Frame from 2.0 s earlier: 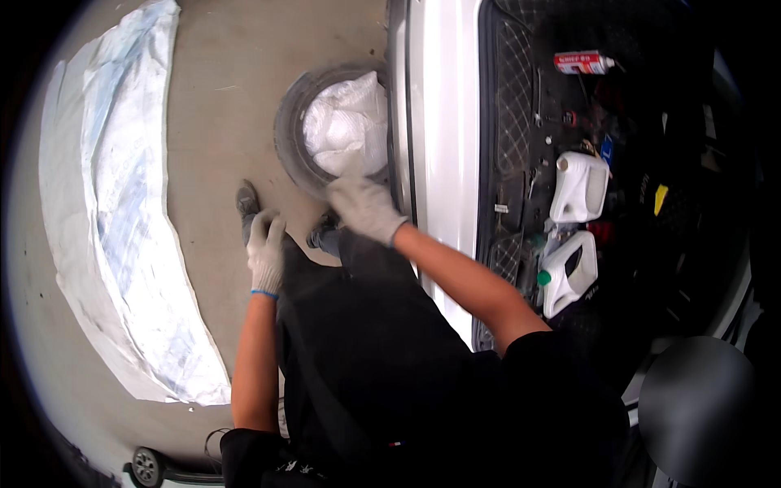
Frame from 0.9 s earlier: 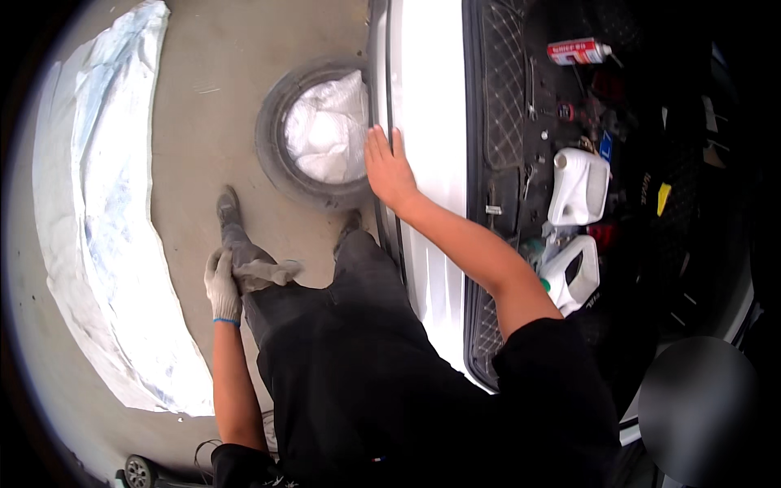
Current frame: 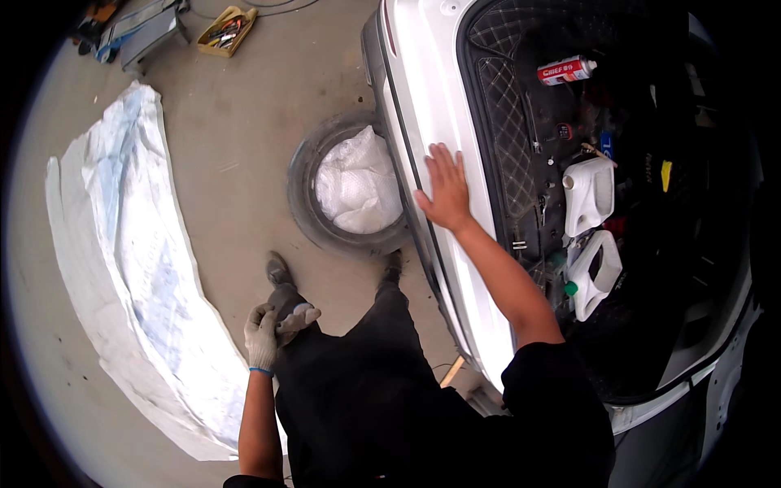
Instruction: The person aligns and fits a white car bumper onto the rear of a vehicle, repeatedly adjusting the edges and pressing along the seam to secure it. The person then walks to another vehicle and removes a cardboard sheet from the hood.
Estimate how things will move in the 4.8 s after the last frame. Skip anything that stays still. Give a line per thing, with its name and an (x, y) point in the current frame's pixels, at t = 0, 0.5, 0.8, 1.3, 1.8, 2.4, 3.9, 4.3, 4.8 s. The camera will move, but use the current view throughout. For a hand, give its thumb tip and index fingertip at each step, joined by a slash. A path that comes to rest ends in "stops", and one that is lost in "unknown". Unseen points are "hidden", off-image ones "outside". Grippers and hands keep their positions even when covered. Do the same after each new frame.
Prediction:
grey work glove with blue cuff: (295, 320) (299, 262) (381, 143) (428, 92) (425, 74) (425, 64) (463, 188) stops
white car rear bumper: (470, 259) (470, 259) (470, 259) (470, 259) (470, 259) (470, 259) (459, 255) (467, 266) (473, 286)
left hand: (270, 312)/(272, 308) (289, 242)/(291, 233) (421, 142)/(435, 125) (452, 126)/(495, 123) (455, 114)/(505, 114) (452, 108)/(500, 110) (482, 223)/(512, 221) (484, 222)/(511, 213) (486, 217)/(509, 209)
right hand: (422, 183)/(432, 153) (433, 218)/(454, 204) (483, 237)/(500, 244) (512, 234)/(518, 251) (512, 197)/(516, 214) (501, 180)/(506, 198) (461, 339)/(446, 347) (453, 352)/(442, 356) (474, 359)/(462, 362)

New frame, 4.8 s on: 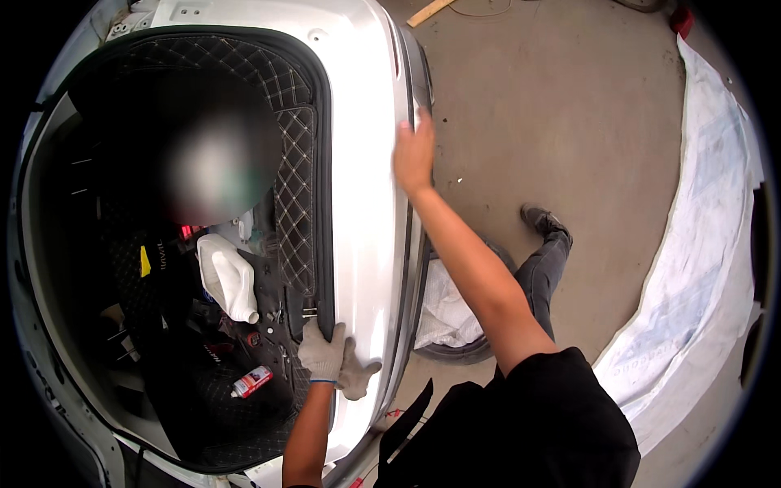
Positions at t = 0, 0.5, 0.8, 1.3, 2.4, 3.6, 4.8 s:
grey work glove with blue cuff: (356, 375) (354, 377) (356, 375) (365, 379) (289, 461) (297, 458) (298, 463)
white car rear bumper: (370, 311) (368, 316) (369, 320) (369, 320) outside outside (292, 475)
left hand: (340, 332)/(315, 324) (336, 328)/(310, 322) (337, 324)/(315, 317) (363, 348)/(331, 332) outside/(278, 487) (263, 478)/(257, 474) (251, 447)/(254, 440)
right hand: (403, 124)/(427, 109) (376, 206)/(397, 179) (361, 280)/(347, 260) (372, 294)/(353, 282) (290, 461)/(271, 454) (275, 452)/(275, 445) (280, 456)/(281, 450)

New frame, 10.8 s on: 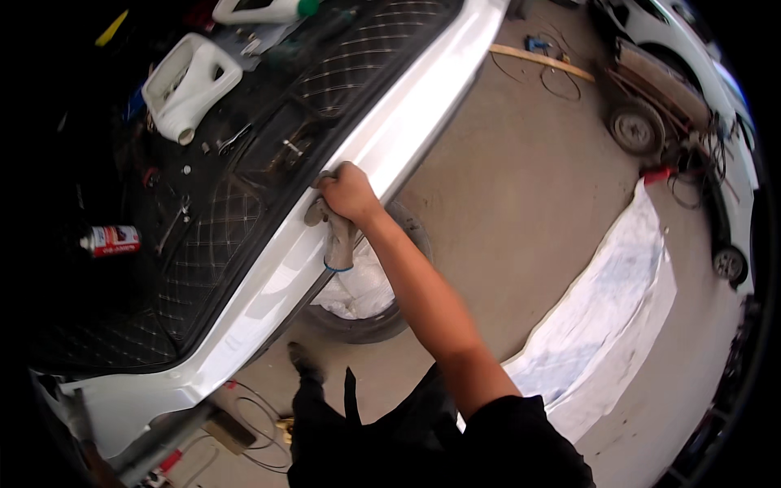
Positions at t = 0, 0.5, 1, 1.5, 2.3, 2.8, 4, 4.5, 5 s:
grey work glove with blue cuff: (336, 229) (288, 261) (309, 259) (357, 204) (342, 212) (363, 193) (389, 136) (400, 130) (388, 139)
white car rear bumper: (344, 189) (326, 188) (350, 187) (331, 199) (337, 200) (343, 189) (350, 182) (345, 190) (345, 190)
left hand: (71, 388)/(53, 379) (72, 383)/(54, 376) (80, 386)/(62, 380) (227, 308)/(191, 294) (242, 285)/(186, 253) (274, 243)/(216, 207) (303, 207)/(264, 174) (305, 181)/(271, 166) (306, 188)/(274, 169)
right hand: (320, 182)/(329, 185) (281, 218)/(290, 210) (292, 221)/(301, 216) (329, 193)/(347, 186) (299, 205)/(312, 204) (320, 181)/(339, 177) (364, 120)/(378, 122) (392, 122)/(379, 99) (389, 134)/(368, 110)

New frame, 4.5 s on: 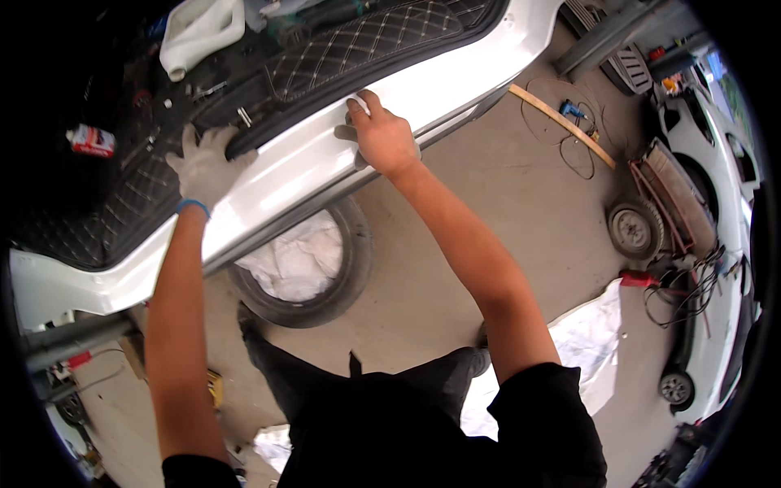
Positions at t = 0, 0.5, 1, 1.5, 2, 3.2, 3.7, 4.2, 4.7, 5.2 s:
grey work glove with blue cuff: (359, 140) (341, 145) (345, 149) (391, 132) (397, 128) (387, 133) (346, 151) (345, 158) (254, 217) (240, 245)
left hand: (249, 158)/(229, 133) (247, 165)/(228, 138) (247, 171)/(228, 138) (240, 171)/(224, 137) (248, 177)/(226, 137) (245, 176)/(229, 137) (253, 162)/(233, 133) (180, 217)/(148, 184) (155, 257)/(122, 220) (160, 236)/(130, 197)
right hand: (354, 130)/(350, 103) (345, 140)/(333, 110) (354, 138)/(343, 105) (409, 110)/(384, 76) (416, 109)/(389, 80) (360, 107)/(383, 112) (320, 132)/(351, 131) (309, 129)/(346, 123) (221, 201)/(248, 193) (204, 243)/(232, 234)

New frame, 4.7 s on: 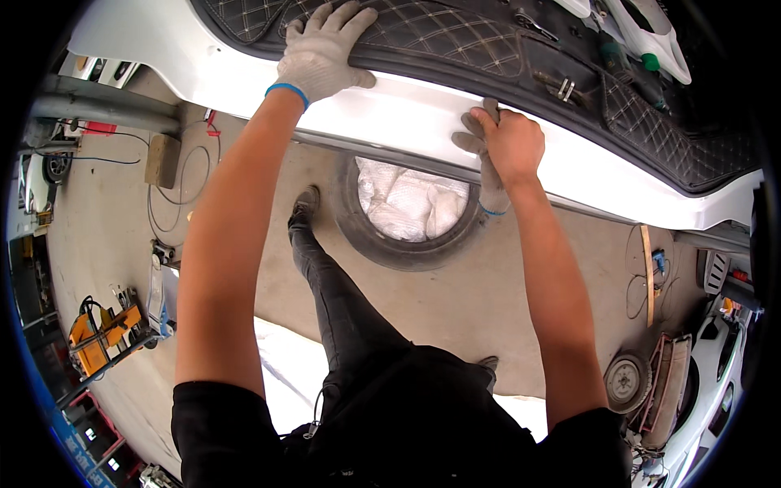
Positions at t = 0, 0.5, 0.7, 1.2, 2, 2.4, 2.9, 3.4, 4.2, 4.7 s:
grey work glove with blue cuff: (484, 156) (463, 170) (428, 196) (448, 154) (492, 154) stops
left hand: (339, 88)/(339, 20) (366, 75)/(371, 10) (365, 79)/(370, 14) (365, 79)/(371, 13) (363, 81)/(369, 13) (361, 84)/(369, 11) (362, 87)/(368, 13) (391, 91)/(393, 20) unknown
right hand: (471, 113)/(493, 132) (432, 134)/(455, 150) (388, 168)/(420, 172) (430, 117)/(447, 130) (484, 116)/(506, 134) (487, 117)/(507, 135) (484, 114)/(502, 137) (482, 123)/(502, 144) (482, 115)/(500, 135) (481, 115)/(500, 136)

